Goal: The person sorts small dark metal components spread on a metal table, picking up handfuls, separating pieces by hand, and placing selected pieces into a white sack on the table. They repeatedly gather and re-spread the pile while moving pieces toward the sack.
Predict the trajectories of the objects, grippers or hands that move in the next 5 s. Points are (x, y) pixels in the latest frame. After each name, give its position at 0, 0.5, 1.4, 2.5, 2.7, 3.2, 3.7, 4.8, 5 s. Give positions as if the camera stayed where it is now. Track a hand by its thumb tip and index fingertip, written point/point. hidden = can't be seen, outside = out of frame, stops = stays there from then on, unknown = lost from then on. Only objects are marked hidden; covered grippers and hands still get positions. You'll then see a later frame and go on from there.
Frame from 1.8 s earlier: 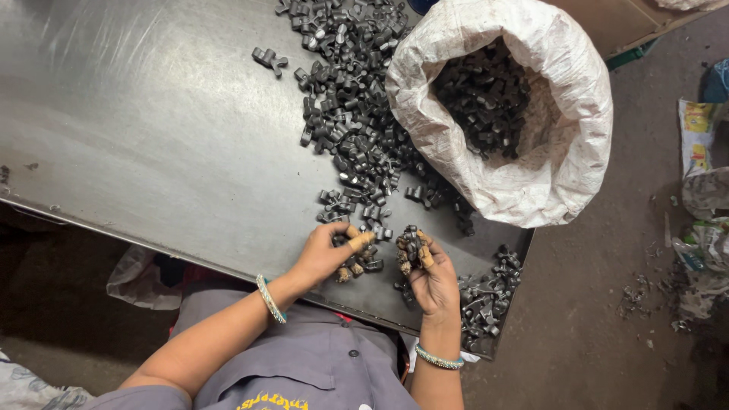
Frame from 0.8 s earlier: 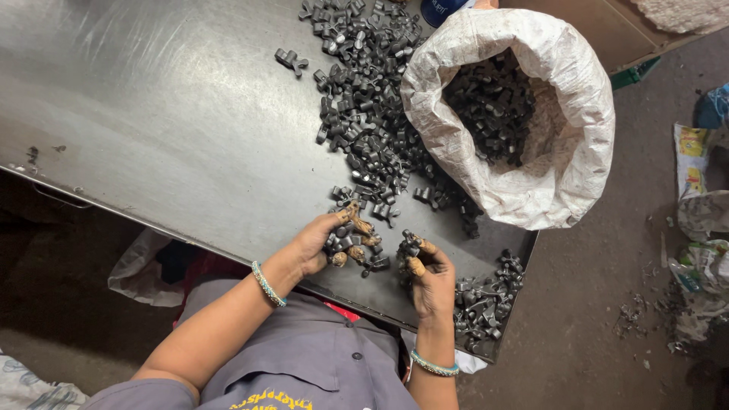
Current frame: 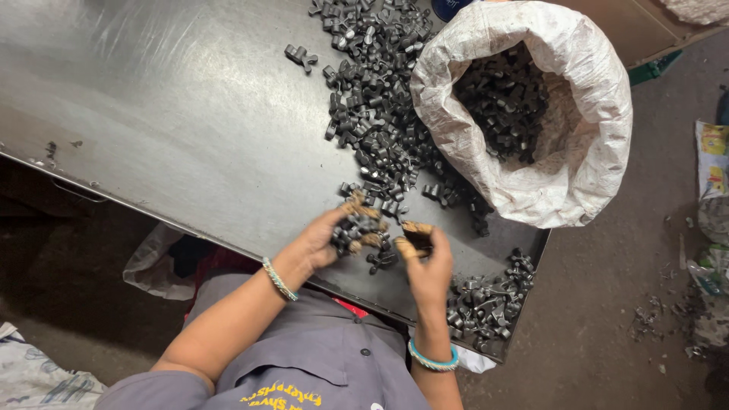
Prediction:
handful of dark metal components: (354, 231) (343, 222) (400, 240) hidden hidden hidden hidden hidden hidden
small bunch of dark metal components: (416, 240) (410, 241) (452, 254) (406, 244) (404, 245) (428, 256) (619, 298) hidden hidden
handful of dark metal components: hidden hidden hidden hidden hidden hidden hidden (354, 214) (366, 231)
left hand: (362, 190)/(381, 206) (351, 183)/(369, 193) (410, 199)/(433, 216) (393, 245)/(402, 221) (400, 244)/(404, 224) (404, 249)/(403, 221) (378, 188)/(381, 167) (353, 230)/(357, 197) (374, 247)/(372, 218)
right hand: (398, 239)/(411, 230) (404, 241)/(420, 225) (441, 243)/(451, 238) (408, 249)/(412, 233) (406, 255)/(412, 239) (417, 257)/(426, 243) (627, 282)/(644, 287) (398, 255)/(402, 242) (426, 248)/(440, 241)

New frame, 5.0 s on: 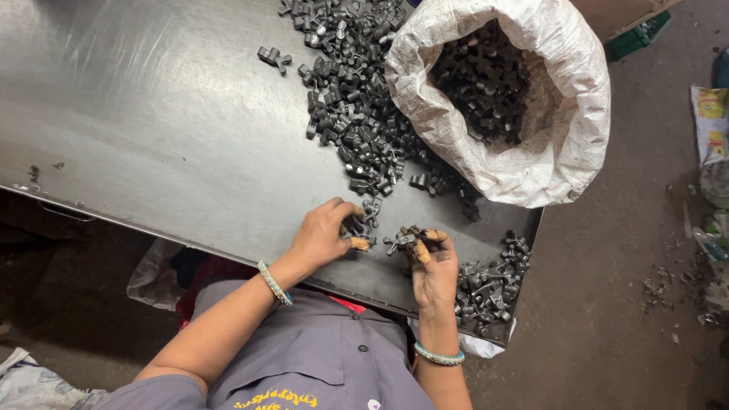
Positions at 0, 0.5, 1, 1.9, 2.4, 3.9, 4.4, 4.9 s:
handful of dark metal components: (357, 225) (359, 234) (357, 225) (358, 242) (335, 230) (317, 214) (370, 208) (377, 61)
small bunch of dark metal components: (408, 240) (403, 245) (374, 225) (399, 243) (395, 224) (393, 233) (429, 228) (457, 161)
left hand: (366, 241)/(361, 212) (374, 241)/(384, 229) (355, 200)/(360, 205) (366, 203)/(383, 226) (357, 205)/(363, 209) (329, 170)/(344, 188) (382, 163)/(394, 188) (406, 43)/(395, 33)
right hand: (419, 238)/(432, 229) (416, 242)/(417, 227) (384, 221)/(369, 197) (397, 230)/(391, 223) (383, 215)/(385, 206) (388, 229)/(402, 215) (440, 217)/(436, 208) (432, 157)/(443, 144)

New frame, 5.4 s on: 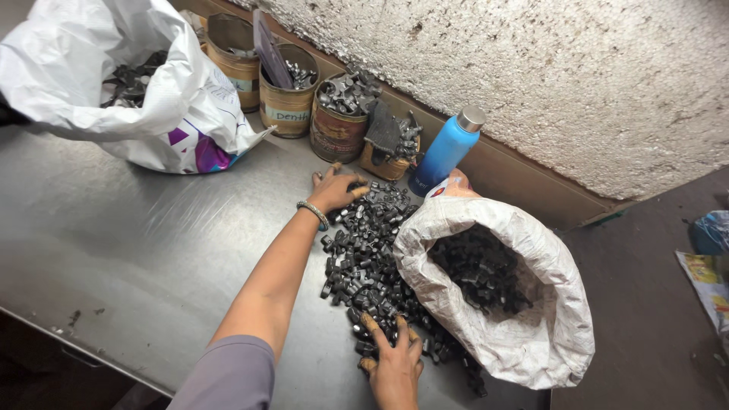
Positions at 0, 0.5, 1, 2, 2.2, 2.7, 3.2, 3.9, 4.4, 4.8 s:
pile of dark metal components: (370, 256) (369, 281) (375, 333) (376, 319) (375, 313) stops
handful of dark metal components: hidden hidden hidden hidden hidden (360, 409) (347, 407) outside outside (336, 400)
small bunch of dark metal components: hidden hidden hidden outside outside (426, 406) outside (427, 386) outside outside
left hand: (381, 188)/(376, 176) (358, 227)/(354, 221) (368, 323)/(341, 287) (353, 341)/(340, 278) (348, 336)/(336, 286) (377, 381)/(389, 392) outside/(362, 408) (373, 376)/(388, 392) (379, 382)/(395, 395) (350, 362)/(368, 366)
right hand: (365, 366)/(368, 314) (360, 360)/(362, 312) outside/(387, 386) outside/(439, 409) outside outside/(423, 389) outside/(433, 409) (412, 382)/(425, 365) outside/(409, 400) outside

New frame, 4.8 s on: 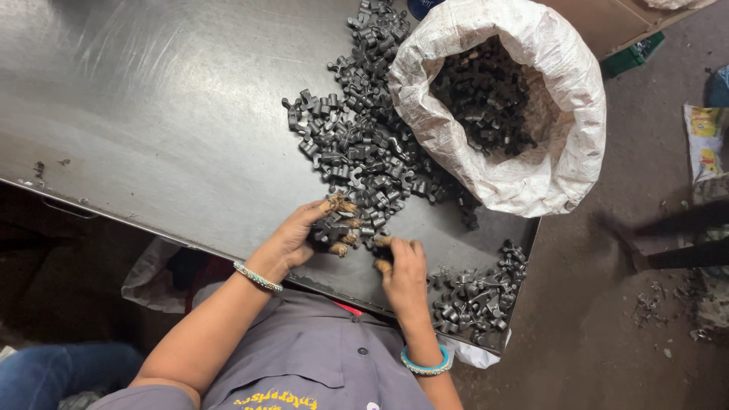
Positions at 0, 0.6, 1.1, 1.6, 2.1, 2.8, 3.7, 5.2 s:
handful of dark metal components: (331, 228) (352, 254) (355, 257) (351, 239) (356, 240) (359, 240) (502, 107) hidden
small bunch of dark metal components: (384, 252) (406, 253) (404, 258) (410, 236) (389, 251) (381, 256) (609, 316) hidden
left hand: (343, 193)/(362, 199) (370, 223)/(391, 228) (372, 224)/(392, 231) (356, 205)/(384, 216) (360, 203)/(388, 212) (365, 206)/(391, 207) (524, 64)/(527, 64) (313, 202)/(318, 191)
right hand: (380, 261)/(389, 241) (413, 252)/(416, 232) (414, 242)/(407, 237) (393, 230)/(397, 223) (364, 257)/(388, 239) (363, 261)/(378, 243) (604, 294)/(622, 302) (279, 189)/(283, 167)

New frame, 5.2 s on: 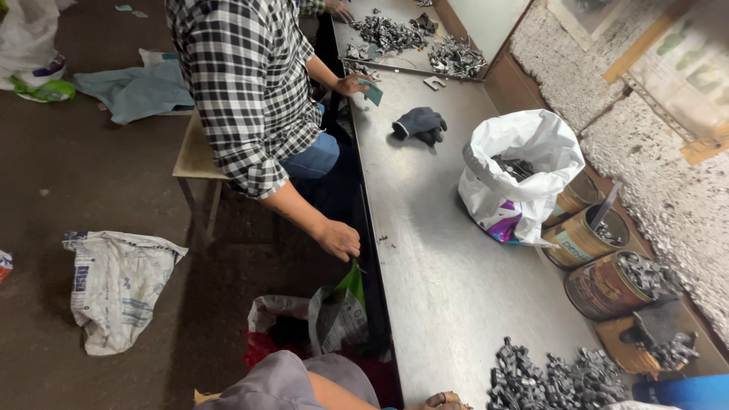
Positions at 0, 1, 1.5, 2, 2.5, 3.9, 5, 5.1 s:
pile of dark metal components: (552, 382) (552, 382) (552, 382) (552, 382) outside outside stops
right hand: (461, 389)/(476, 381) (433, 377)/(453, 362) (503, 389)/(532, 379) (550, 328)/(594, 326) (578, 346)/(605, 357) outside outside outside

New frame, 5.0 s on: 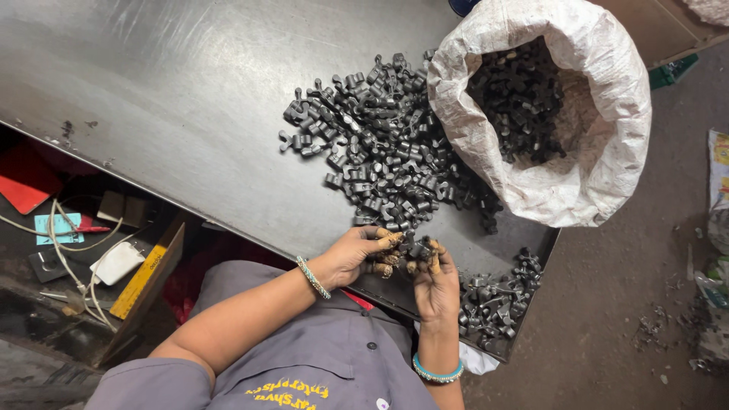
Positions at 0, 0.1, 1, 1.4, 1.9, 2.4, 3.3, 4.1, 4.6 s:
handful of dark metal components: (378, 255) (379, 254) (361, 232) (378, 256) (378, 259) (369, 256) (359, 244) (372, 255) (341, 224)
left hand: (398, 233)/(402, 234) (394, 225)/(400, 235) (382, 233)/(376, 224) (402, 238)/(401, 251) (398, 235)/(406, 245) (391, 226)/(399, 245) (386, 241)/(390, 232) (385, 215)/(406, 237) (351, 187)/(367, 202)
right hand: (431, 252)/(434, 241) (421, 254)/(427, 244) (420, 256)/(434, 245) (432, 257)/(436, 242) (424, 258)/(432, 248) (419, 263)/(429, 253) (419, 259)/(437, 239) (415, 251)/(416, 241) (401, 243)/(427, 231)

